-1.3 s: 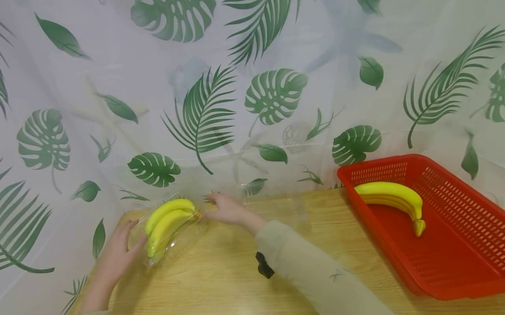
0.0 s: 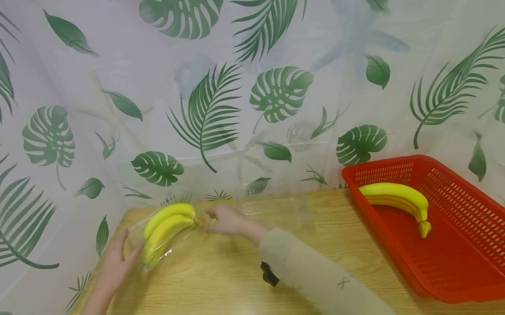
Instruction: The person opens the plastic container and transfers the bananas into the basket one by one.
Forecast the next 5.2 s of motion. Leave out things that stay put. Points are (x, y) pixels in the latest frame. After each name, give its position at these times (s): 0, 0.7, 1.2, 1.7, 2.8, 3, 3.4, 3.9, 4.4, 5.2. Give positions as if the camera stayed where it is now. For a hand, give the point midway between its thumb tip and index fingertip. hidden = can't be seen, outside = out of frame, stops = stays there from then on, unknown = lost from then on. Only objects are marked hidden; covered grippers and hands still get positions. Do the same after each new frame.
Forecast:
clear plastic clamshell container: (167, 236) (167, 242) (169, 246) (174, 250) (186, 261) (189, 264) (192, 267) (200, 273) (209, 277) (222, 277)
yellow banana bunch: (166, 228) (167, 233) (169, 236) (174, 239) (186, 251) (188, 252) (192, 256) (199, 260) (208, 264) (222, 264)
left hand: (152, 228) (153, 235) (154, 239) (158, 241) (169, 254) (171, 256) (174, 260) (180, 267) (187, 271) (198, 268)
right hand: (217, 214) (218, 224) (220, 230) (221, 230) (233, 246) (235, 248) (239, 251) (247, 261) (256, 269) (269, 276)

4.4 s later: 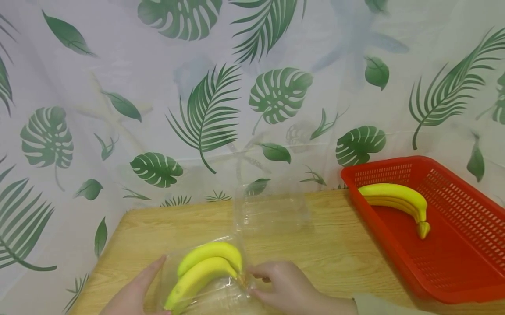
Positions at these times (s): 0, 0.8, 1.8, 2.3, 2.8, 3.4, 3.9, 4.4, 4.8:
clear plastic clamshell container: (208, 278) (221, 278) (245, 273) (259, 269) (270, 266) (278, 265) (282, 264) stops
yellow banana bunch: (207, 265) (221, 265) (245, 259) (258, 255) (270, 252) (278, 251) (281, 249) (284, 246) (284, 246)
left hand: (185, 272) (197, 270) (222, 262) (233, 258) (244, 254) unknown
right hand: (255, 270) (268, 277) (290, 273) (302, 271) (314, 269) (322, 270) (326, 273) (328, 272) (330, 268)

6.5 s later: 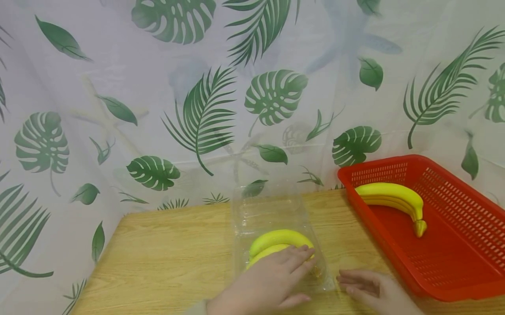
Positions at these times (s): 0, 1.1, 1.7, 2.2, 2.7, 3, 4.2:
left hand: (317, 267) (331, 273) stops
right hand: (342, 268) (335, 274) (331, 275) stops

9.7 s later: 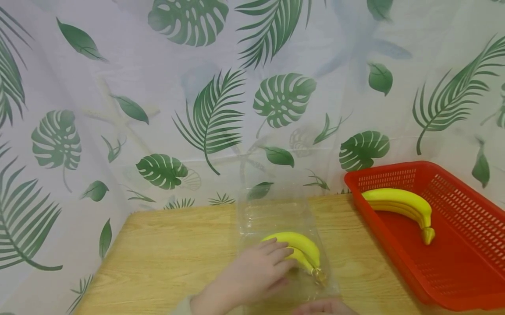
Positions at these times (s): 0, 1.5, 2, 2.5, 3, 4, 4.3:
left hand: (299, 262) (257, 262) (256, 272) stops
right hand: (302, 301) (269, 302) (264, 298) (258, 294) (256, 291) stops

